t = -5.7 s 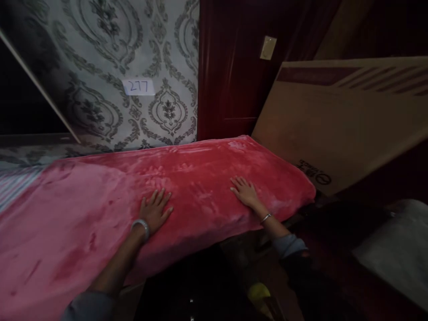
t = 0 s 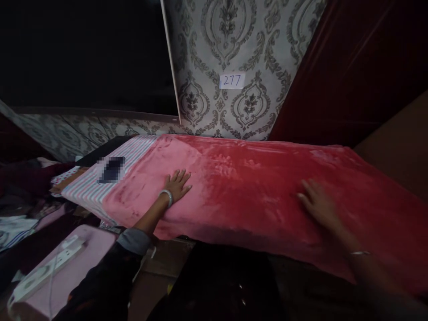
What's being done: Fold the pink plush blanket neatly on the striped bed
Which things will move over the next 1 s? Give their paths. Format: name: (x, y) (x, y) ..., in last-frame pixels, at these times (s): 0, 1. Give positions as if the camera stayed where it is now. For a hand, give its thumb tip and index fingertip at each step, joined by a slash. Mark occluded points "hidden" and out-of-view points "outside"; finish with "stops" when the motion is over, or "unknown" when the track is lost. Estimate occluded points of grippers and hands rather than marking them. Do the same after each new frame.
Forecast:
right hand: (301, 192)/(298, 180) (227, 213)/(225, 194)

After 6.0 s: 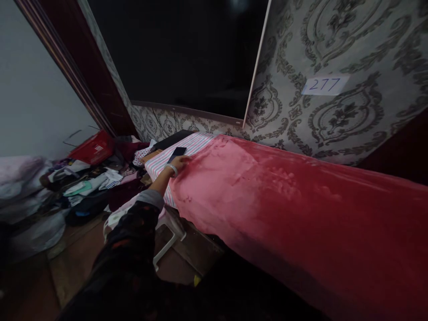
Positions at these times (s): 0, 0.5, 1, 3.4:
pink plush blanket: (284, 210) (288, 206) (300, 213) (313, 215)
left hand: (191, 163)/(191, 160) (189, 157)/(189, 155) (180, 139)/(181, 138) (180, 79)/(178, 79)

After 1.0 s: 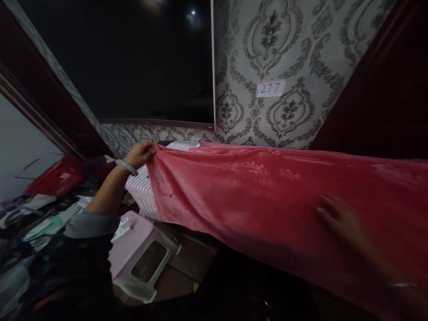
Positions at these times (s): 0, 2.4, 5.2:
left hand: (155, 152)/(157, 151) (145, 99)/(143, 98) unknown
right hand: (321, 205)/(317, 199) (323, 114)/(329, 115) unknown

